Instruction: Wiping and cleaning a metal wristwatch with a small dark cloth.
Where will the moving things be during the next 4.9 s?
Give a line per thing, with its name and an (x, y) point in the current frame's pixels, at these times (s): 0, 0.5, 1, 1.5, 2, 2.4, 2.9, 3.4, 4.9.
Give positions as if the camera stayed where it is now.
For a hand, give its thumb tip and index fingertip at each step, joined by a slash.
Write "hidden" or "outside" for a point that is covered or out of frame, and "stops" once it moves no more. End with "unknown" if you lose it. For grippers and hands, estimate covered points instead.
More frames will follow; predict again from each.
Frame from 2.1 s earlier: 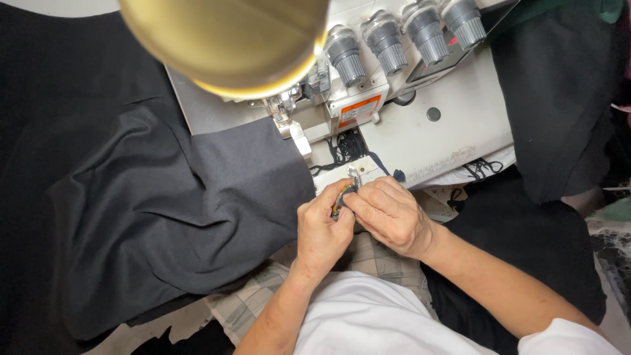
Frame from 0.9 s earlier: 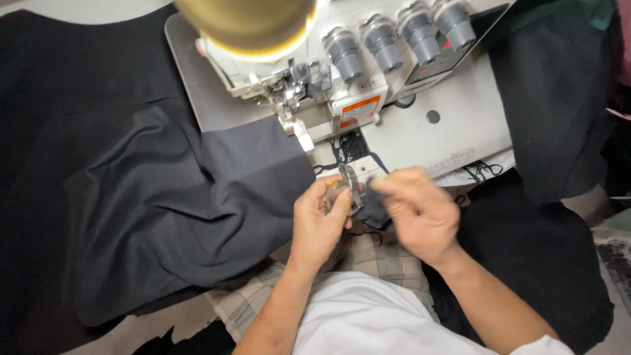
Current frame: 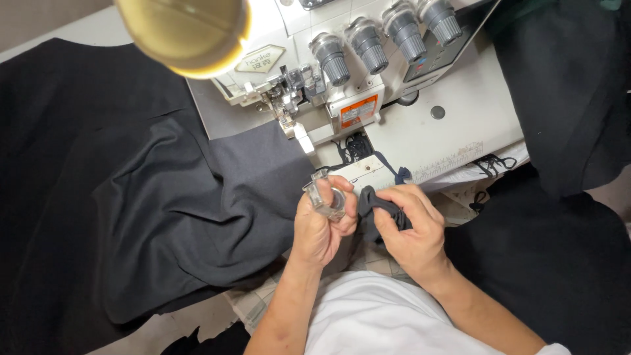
metal wristwatch: (326, 197) (328, 205) (335, 204) (340, 202) (340, 196) (349, 200) (347, 197) (346, 195) (360, 191)
small dark cloth: (379, 210) (356, 208) (358, 203) (396, 200) (358, 198) (365, 213) (376, 206) (376, 206) (390, 228)
left hand: (322, 179)/(347, 186) (327, 198)/(360, 187) (347, 202)/(366, 184) (324, 181)/(371, 172) (333, 182)/(367, 173) (340, 181)/(368, 172) (351, 217)/(363, 175) (349, 214)/(362, 187) (351, 198)/(359, 181)
right hand: (376, 203)/(377, 193) (362, 218)/(355, 208) (359, 213)/(353, 196) (391, 186)/(388, 171) (365, 200)/(355, 193) (363, 202)/(350, 191) (360, 199)/(356, 191) (360, 198)/(358, 191) (370, 187)/(369, 188)

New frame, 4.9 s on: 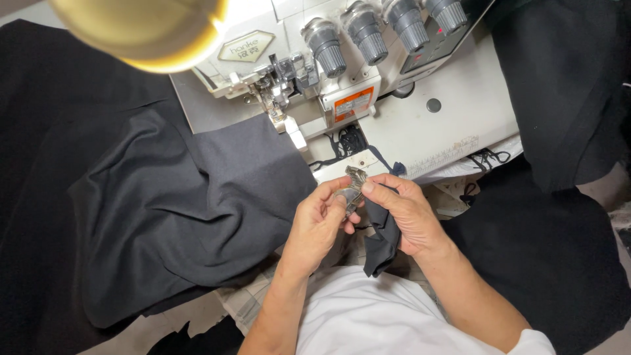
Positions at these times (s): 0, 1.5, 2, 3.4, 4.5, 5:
small dark cloth: (382, 229) (371, 204) (382, 203) (377, 193) (372, 190) (374, 199)
left hand: (341, 198)/(351, 179) (352, 199)/(355, 180) (355, 203)/(366, 180) (355, 201)/(358, 176) stops
right hand: (361, 186)/(361, 187) (364, 194)/(357, 185) (366, 190)/(372, 186) (365, 185)/(369, 184) (366, 177)/(366, 177) (363, 182)/(373, 182)

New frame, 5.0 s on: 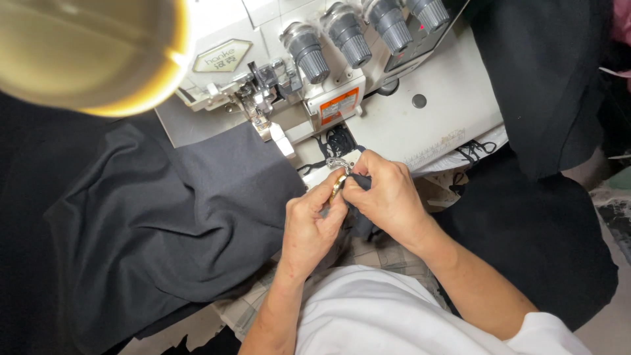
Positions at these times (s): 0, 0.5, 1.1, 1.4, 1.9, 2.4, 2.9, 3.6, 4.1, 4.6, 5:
metal wristwatch: (339, 178) (328, 186) (332, 184) (331, 179) (329, 178) (331, 180) (332, 185) (315, 184) stops
small dark cloth: (361, 195) (372, 199) (371, 215) (357, 205) (347, 198) (359, 201) (367, 205) (361, 197) (329, 188) (330, 190) (330, 181)
left hand: (340, 196)/(342, 170) (331, 189)/(333, 172) (334, 185)/(334, 167) (335, 188)/(330, 168) (335, 188)/(332, 168) (334, 188)/(331, 169) (326, 186)/(331, 170) (322, 182)/(329, 169) (329, 190)/(331, 169) (328, 189)/(331, 166) (326, 189)/(328, 171)
right hand: (349, 180)/(359, 179) (368, 170)/(371, 171) (358, 191)/(348, 175) (352, 191)/(329, 180) (346, 188)/(329, 172) (349, 192)/(346, 175) (354, 189)/(352, 174) (358, 184)/(358, 175) (331, 189)/(320, 185) (334, 191)/(326, 186) (334, 178)/(325, 171)

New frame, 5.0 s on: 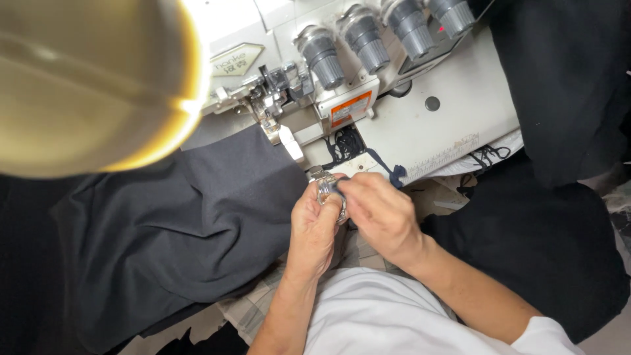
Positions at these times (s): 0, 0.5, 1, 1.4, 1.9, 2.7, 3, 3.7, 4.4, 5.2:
small dark cloth: (344, 191) (352, 204) (355, 207) (353, 207) (347, 209) (353, 214) (362, 234) (360, 202) (362, 211) (390, 194)
left hand: (340, 197)/(343, 178) (340, 197)/(344, 185) (340, 199)/(346, 185) (333, 197)/(341, 186) (330, 194)/(339, 185) (322, 187)/(331, 173) (324, 189)/(334, 173) (333, 191)/(345, 179) (333, 192)/(344, 184) (333, 197)/(348, 174)
right hand: (348, 188)/(339, 180) (347, 183)/(337, 179) (341, 195)/(348, 196) (345, 191)/(339, 193) (345, 197)/(333, 196) (349, 198)/(347, 190) (342, 206)/(343, 198) (341, 193)/(338, 189) (347, 194)/(338, 194) (398, 180)/(398, 175)

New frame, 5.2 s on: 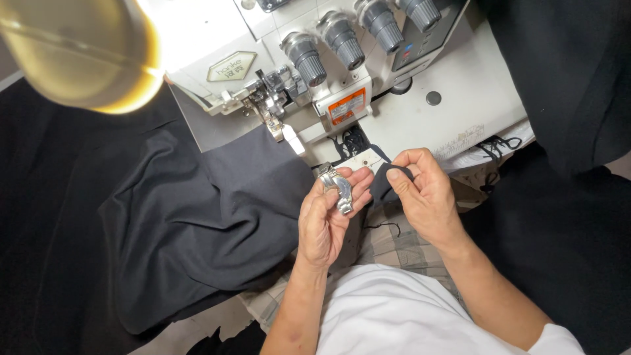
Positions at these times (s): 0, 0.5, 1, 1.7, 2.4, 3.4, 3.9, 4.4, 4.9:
metal wristwatch: (337, 189) (342, 187) (343, 185) (346, 184) (356, 191) (372, 200) (364, 198) (355, 191) (356, 190)
small dark cloth: (387, 184) (380, 199) (379, 201) (380, 208) (391, 208) (403, 199) (399, 200) (394, 186) (381, 189)
left hand: (334, 191)/(347, 169) (336, 194)/(345, 162) (347, 193)/(347, 164) (356, 193)/(351, 170) (343, 192)/(333, 169) (381, 210)/(378, 190) (367, 202)/(366, 189) (361, 196)/(356, 180) (372, 199)/(361, 178)
right hand: (394, 170)/(394, 166) (377, 181)/(378, 166) (374, 182)/(372, 169) (356, 207)/(362, 188) (375, 198)/(376, 182) (388, 187)/(385, 178) (381, 185)/(376, 178) (395, 178)/(393, 161) (369, 187)/(368, 180)

